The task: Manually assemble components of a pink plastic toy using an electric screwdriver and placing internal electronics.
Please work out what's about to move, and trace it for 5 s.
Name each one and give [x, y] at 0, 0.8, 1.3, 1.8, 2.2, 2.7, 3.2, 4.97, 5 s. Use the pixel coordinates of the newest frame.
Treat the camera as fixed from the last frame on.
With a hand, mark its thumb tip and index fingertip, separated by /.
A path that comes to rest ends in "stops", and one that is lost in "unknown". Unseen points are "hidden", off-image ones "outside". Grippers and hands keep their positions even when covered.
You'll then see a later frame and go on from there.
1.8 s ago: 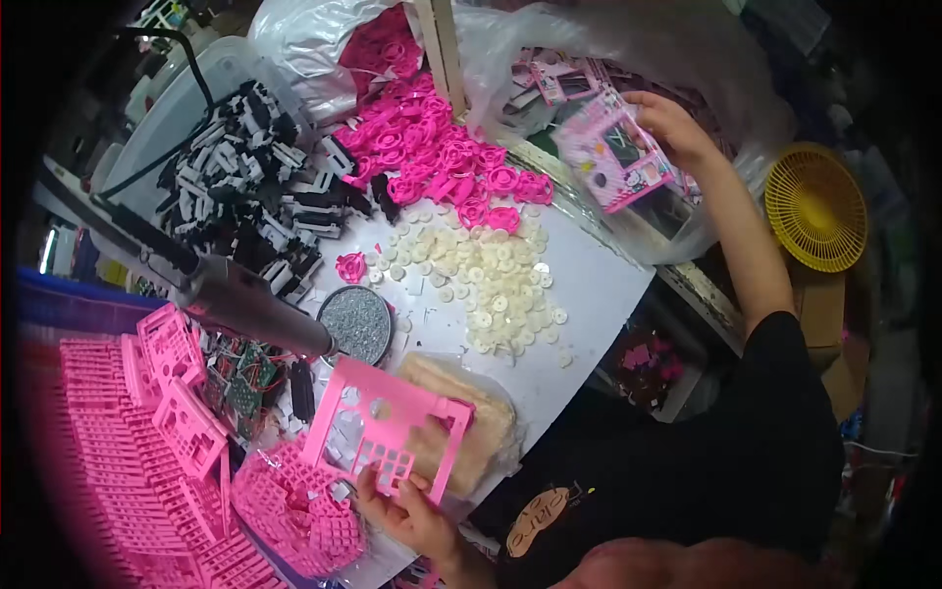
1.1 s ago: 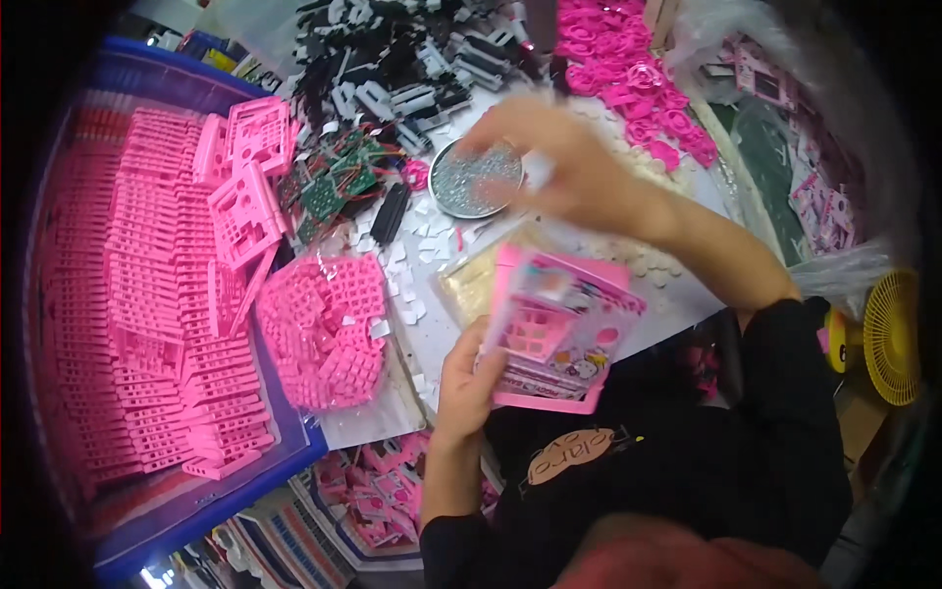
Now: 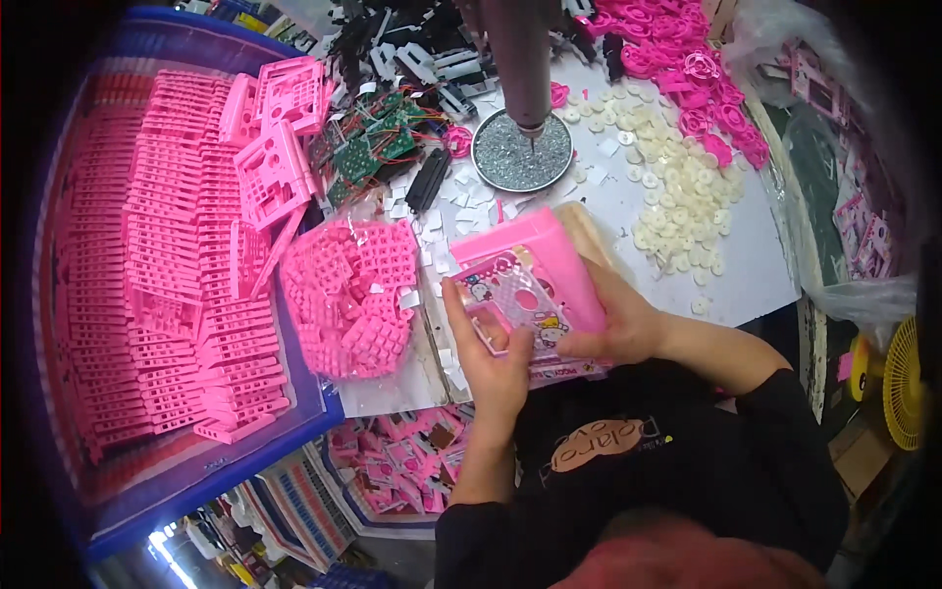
pink plastic toy front panel: [527, 294] [508, 306] [506, 265] [505, 282] [519, 280] [552, 285] stops
cartoon sticker sheet: [515, 312] [514, 324] [505, 283] [504, 296] [522, 296] hidden hidden hidden hidden
left hand: [535, 326]/[447, 280] [424, 307]/[442, 303] [449, 312]/[465, 296] [442, 324]/[466, 312] [423, 291]/[444, 267] [526, 365]/[550, 336] [568, 335]/[572, 293] [577, 317]/[561, 311] [577, 320]/[561, 310]
right hand: [559, 352]/[533, 266] [577, 359]/[546, 311] [582, 330]/[558, 268] [574, 330]/[554, 281] [588, 331]/[572, 279] [606, 307]/[583, 253] [594, 186]/[589, 164] [576, 297]/[571, 283] [578, 295]/[571, 282]

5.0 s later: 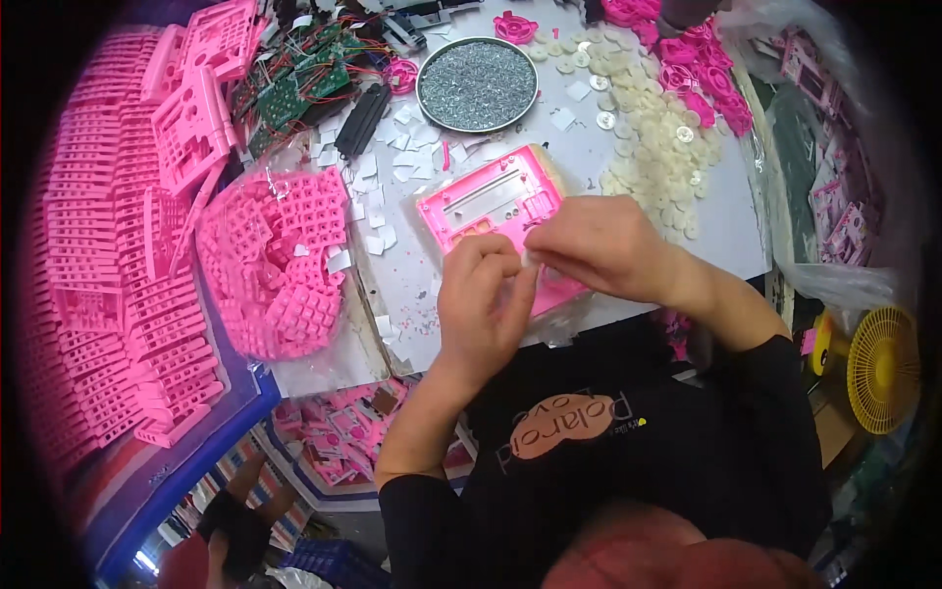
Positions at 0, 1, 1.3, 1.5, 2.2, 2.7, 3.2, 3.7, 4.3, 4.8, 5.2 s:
electric screwdriver: [689, 12] [689, 12] [689, 12] [695, 32] [713, 133] [767, 93] [733, 102] [691, 182] [576, 148] outside outside
small white plastic disc: [527, 261] [543, 241] stops
left hand: [542, 283]/[523, 271] [504, 241]/[496, 216] [490, 92]/[483, 85] [485, 105]/[480, 103] [591, 238]/[586, 242] [539, 115]/[526, 102] [468, 83]/[461, 84] [528, 268]/[524, 260] [534, 268]/[535, 261] [500, 83]/[476, 68] [328, 240]/[309, 231]
right hand: [544, 255]/[538, 240] [574, 170]/[584, 134] outside outside [721, 159]/[694, 120] [679, 121]/[669, 79] [627, 128]/[622, 87] [558, 236]/[558, 187] [527, 228]/[534, 216] [600, 21]/outside [650, 155]/[647, 95]

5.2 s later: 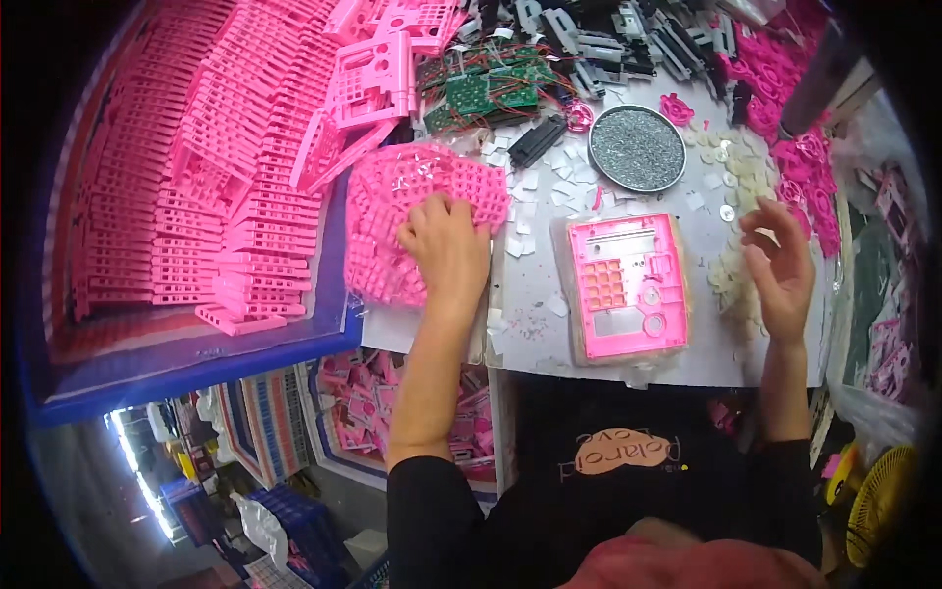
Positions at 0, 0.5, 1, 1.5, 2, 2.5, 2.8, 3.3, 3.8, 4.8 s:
pink button keypad: [449, 221] [601, 327] [618, 328] [607, 288] hidden hidden hidden hidden [624, 280] [624, 280]
green and brown circuit board with wires: hidden hidden hidden hidden hidden [481, 85] [386, 51] [614, 283] [562, 289] [585, 321]
left hand: [476, 224]/[464, 209] [585, 322]/[581, 309] [595, 348]/[588, 329] [586, 328]/[585, 308] [485, 89]/[459, 87] [483, 82]/[456, 84] [392, 35]/[378, 38] [547, 334]/[528, 295] [572, 307]/[580, 282] [588, 345]/[603, 304]
right hand: [755, 250]/[765, 201] [625, 339]/[612, 317] [617, 314]/[613, 298] [619, 320]/[607, 267] [609, 375]/[589, 293] [610, 373]/[590, 298] [609, 355]/[595, 290] [629, 278]/[611, 260] [668, 261]/[653, 245] [760, 392]/[752, 373]

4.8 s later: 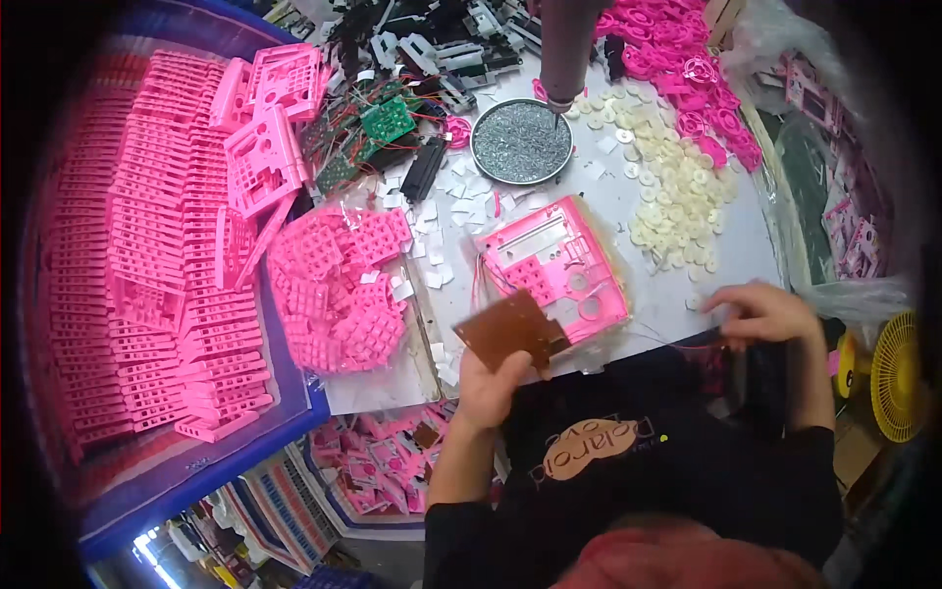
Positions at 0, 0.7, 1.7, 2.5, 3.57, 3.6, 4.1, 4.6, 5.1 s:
electric screwdriver: [568, 47] [568, 47] [568, 47] [568, 47] [597, 111] [619, 110] [643, 215] [627, 173] [655, 171]
green and brown circuit board with wires: [511, 333] [548, 289] [525, 282] stops
left hand: [521, 356]/[524, 309] [553, 395]/[541, 344] [545, 348]/[535, 310] [494, 104]/[479, 117] [539, 311]/[538, 308] [539, 311]/[538, 308] [542, 306]/[537, 302] [545, 306]/[536, 312] [541, 305]/[537, 301]
right hand: [723, 328]/[708, 312] [552, 281]/[527, 267] [559, 327]/[531, 290] [557, 323]/[525, 289] [518, 192]/[481, 127] [525, 238]/[483, 166] [518, 309]/[517, 254] [517, 248]/[512, 211] [522, 257]/[518, 221]

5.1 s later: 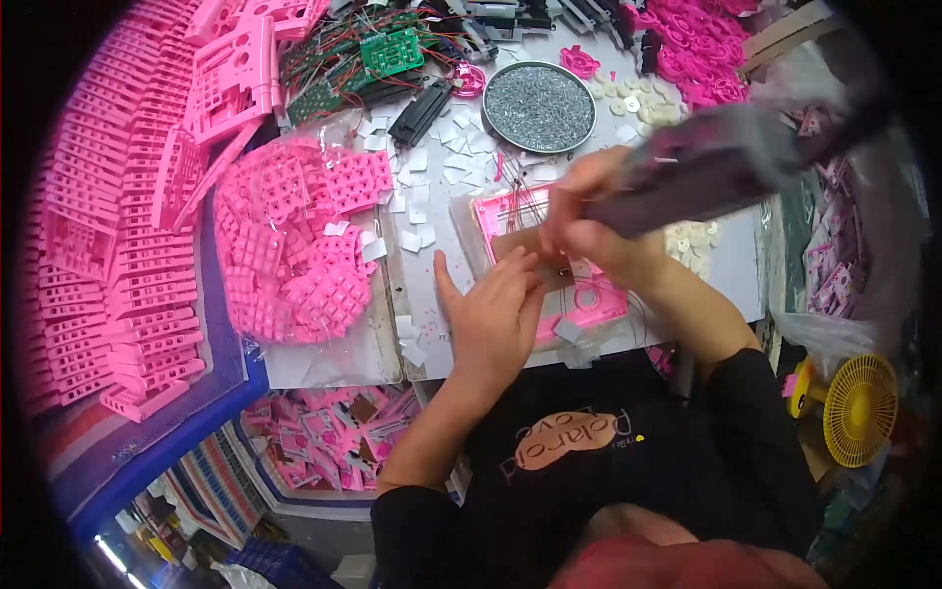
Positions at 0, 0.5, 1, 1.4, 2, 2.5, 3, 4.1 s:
electric screwdriver: [692, 174] [727, 159] [740, 163] [756, 194] [707, 125] [643, 236] [702, 222] [652, 154]
left hand: [537, 285]/[532, 281] [543, 200]/[542, 187] [582, 254]/[569, 243] [582, 259]/[582, 251] [532, 91]/[516, 92] [502, 186]/[489, 189] [533, 297]/[526, 295] [535, 315]/[522, 289]
right hand: [555, 230]/[556, 187] [613, 215]/[608, 147] [628, 214]/[633, 141] [647, 243]/[658, 171] [629, 181]/[619, 117] [530, 297]/[537, 257] [566, 301]/[559, 238] [514, 235]/[511, 191]

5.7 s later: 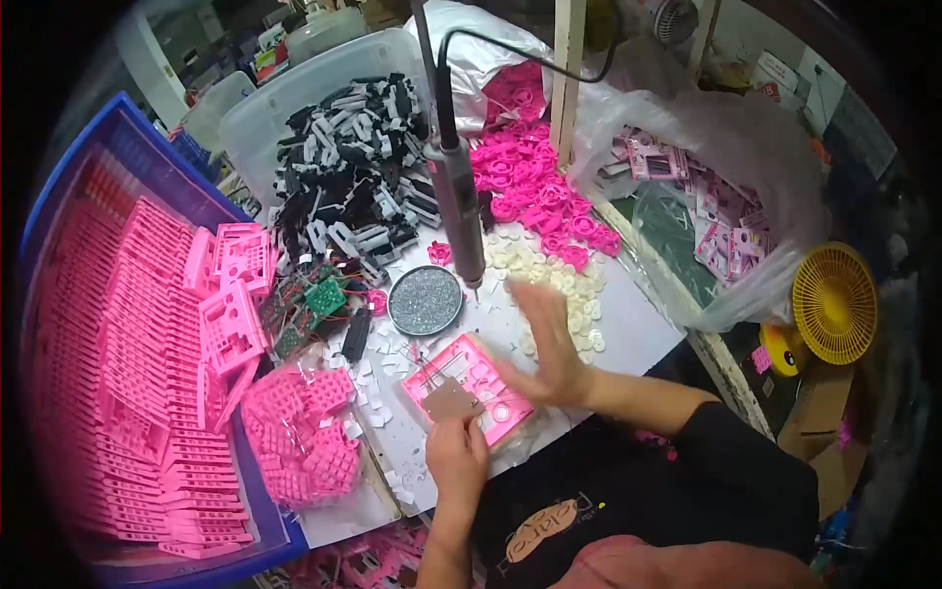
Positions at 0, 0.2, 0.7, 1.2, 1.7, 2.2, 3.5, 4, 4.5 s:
left hand: [478, 422]/[474, 418] [479, 419]/[468, 411] [475, 424]/[461, 419] [480, 432]/[475, 424] [476, 432]/[471, 426] [471, 433]/[467, 428] [469, 436]/[466, 430] [470, 471]/[458, 468] [421, 431]/[437, 438]
right hand: [492, 359]/[493, 295] [493, 416]/[476, 404] [492, 416]/[483, 412] [487, 415]/[484, 410] [486, 420]/[483, 413] [483, 415]/[480, 411] [496, 440]/[487, 432] [502, 441]/[480, 433] [504, 452]/[471, 440]

